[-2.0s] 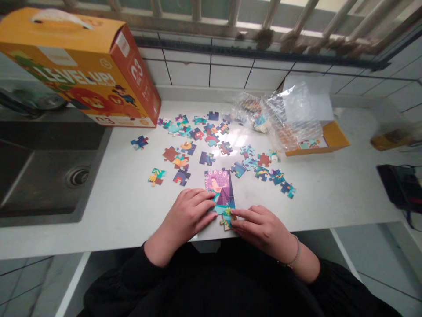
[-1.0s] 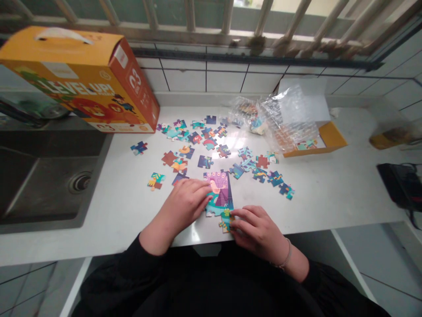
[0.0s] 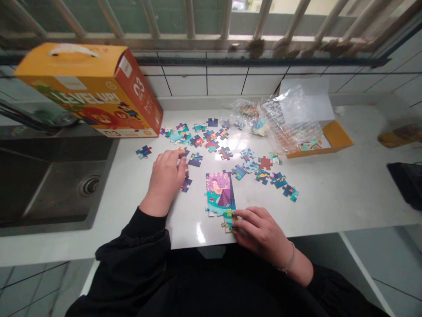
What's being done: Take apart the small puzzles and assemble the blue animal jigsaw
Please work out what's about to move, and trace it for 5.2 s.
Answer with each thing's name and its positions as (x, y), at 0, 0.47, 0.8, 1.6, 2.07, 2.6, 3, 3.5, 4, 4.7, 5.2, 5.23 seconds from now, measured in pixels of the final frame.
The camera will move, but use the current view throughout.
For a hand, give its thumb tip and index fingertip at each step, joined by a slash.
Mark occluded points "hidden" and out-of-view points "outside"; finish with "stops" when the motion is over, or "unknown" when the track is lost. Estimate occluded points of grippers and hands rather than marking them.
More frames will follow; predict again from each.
teal jigsaw piece with yellow leaves: (159, 184) (159, 184) (158, 185) (155, 187) (150, 190) (149, 188) (156, 181) (149, 186) stops
orange jigsaw piece: (183, 172) (183, 173) (176, 174) stops
left hand: (184, 162)/(186, 157) (182, 195)/(190, 185) (176, 194)/(178, 181) (161, 193)/(155, 182) (158, 195)/(147, 187) (159, 185)/(141, 191) (164, 177)/(160, 173) (191, 153)/(191, 149) (192, 158)/(192, 154) (191, 158)/(193, 154) (194, 158)/(196, 152) (196, 158)/(199, 152)
right hand: (237, 231)/(235, 227) (237, 230)/(234, 226) (238, 231)/(234, 228) (237, 229)/(233, 222) (237, 229)/(234, 225) (236, 230)/(233, 226) (236, 229)/(234, 225) (235, 178)/(228, 173) (234, 132)/(223, 122) (245, 158)/(232, 143) (294, 191)/(292, 178) (293, 195)/(293, 180)

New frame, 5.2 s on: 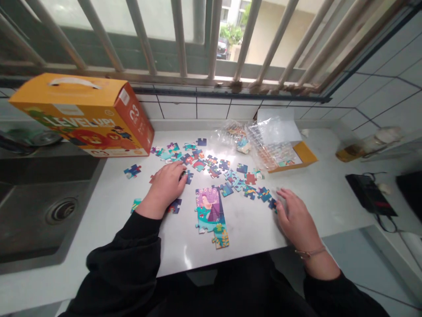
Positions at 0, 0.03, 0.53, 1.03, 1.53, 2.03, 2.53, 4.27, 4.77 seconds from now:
left hand: (186, 176)/(188, 170) (187, 176)/(189, 170) (216, 188)/(219, 177) (215, 193)/(218, 181) outside/(245, 299) unknown
right hand: (277, 204)/(274, 191) (276, 207)/(275, 193) (273, 208)/(281, 190) (279, 210)/(280, 201) (279, 212)/(279, 207) (277, 212)/(277, 209) (276, 211)/(276, 208) outside outside

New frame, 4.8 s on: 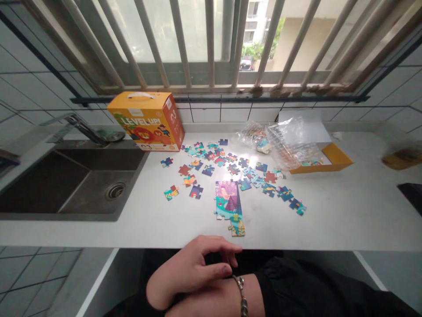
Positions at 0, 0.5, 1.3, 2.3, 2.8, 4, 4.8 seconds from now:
partly assembled jigsaw section: (229, 204) (229, 204) (229, 204) (227, 181) (226, 180) (226, 175) (226, 176)
white and teal jigsaw piece: (280, 174) (280, 174) (280, 174) (282, 173) (283, 172) (223, 194) (220, 192)
left hand: (235, 274)/(243, 256) (203, 202)/(207, 199) (221, 173)/(221, 164) (225, 198)/(239, 185) (228, 192)/(225, 173) (223, 198)/(224, 188) (221, 201)/(228, 180)
right hand: outside (180, 299)/(182, 295) (246, 170)/(239, 166) (255, 161)/(255, 165) (283, 177)/(286, 177) (285, 205)/(289, 187) (243, 179)/(248, 163)

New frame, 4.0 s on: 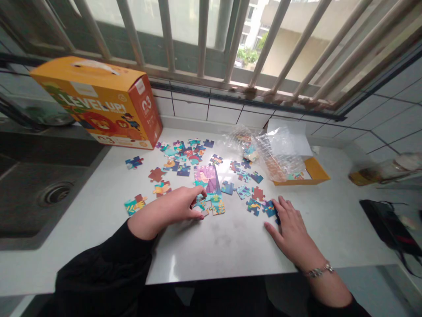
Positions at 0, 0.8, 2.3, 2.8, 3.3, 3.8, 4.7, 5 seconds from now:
partly assembled jigsaw section: (208, 185) (208, 185) (206, 187) (206, 189) (207, 190) (212, 197) (214, 208) (217, 221)
white and teal jigsaw piece: (202, 208) (199, 205) (201, 207) (202, 209) (202, 213) (203, 217) (210, 232) (212, 248)
left hand: (201, 215)/(204, 200) (200, 215)/(210, 191) (203, 213)/(196, 206) (205, 215)/(206, 211) (202, 203)/(202, 183) (204, 196)/(207, 184) (198, 188)/(202, 184) (201, 193)/(204, 195)
right hand: (268, 220)/(273, 200) (226, 190)/(232, 172) (213, 189)/(224, 198) (215, 181)/(213, 183) (228, 178)/(224, 178) (230, 177)/(223, 173) (221, 181)/(215, 183) (221, 184)/(215, 184)

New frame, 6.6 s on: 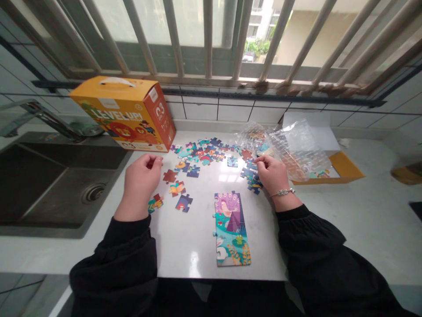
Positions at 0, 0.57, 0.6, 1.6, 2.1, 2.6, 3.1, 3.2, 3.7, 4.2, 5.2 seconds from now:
dark blue jigsaw piece with yellow streaks: (255, 186) (255, 186) (255, 186) (254, 187) (251, 187) (220, 181) (216, 179) (216, 179) (217, 181) stops
dark blue jigsaw edge piece: hidden hidden hidden hidden hidden hidden (260, 158) (260, 158) (258, 159) (260, 161) (247, 168)
left hand: (161, 159)/(162, 162) (153, 152)/(159, 159) (156, 153)/(162, 160) (197, 180)/(197, 175) (212, 180)/(214, 178) (219, 181)/(219, 176) (216, 179)/(215, 174) (216, 179)/(215, 174) (217, 181)/(216, 177) (217, 181)/(216, 177) (216, 181)/(217, 181)
right hand: (260, 163)/(254, 164) (260, 163)/(255, 164) (260, 163)/(255, 164) (255, 182)/(257, 181) (251, 193)/(255, 184) (239, 172)/(239, 167) (261, 165)/(259, 163) (262, 165)/(259, 162) (260, 165)/(256, 157) (261, 164)/(258, 159) (248, 164)/(248, 163)

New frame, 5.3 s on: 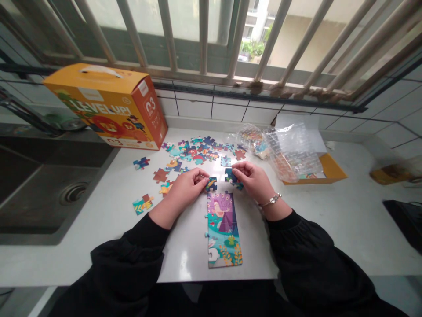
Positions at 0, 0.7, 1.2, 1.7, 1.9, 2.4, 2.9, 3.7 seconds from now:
dark blue jigsaw edge piece: (231, 174) (225, 186) stops
right hand: (233, 171)/(232, 170) (228, 183)/(228, 181) (226, 189)/(226, 182) (225, 190)/(225, 184) (226, 194)/(224, 184) (226, 191)/(223, 185) stops

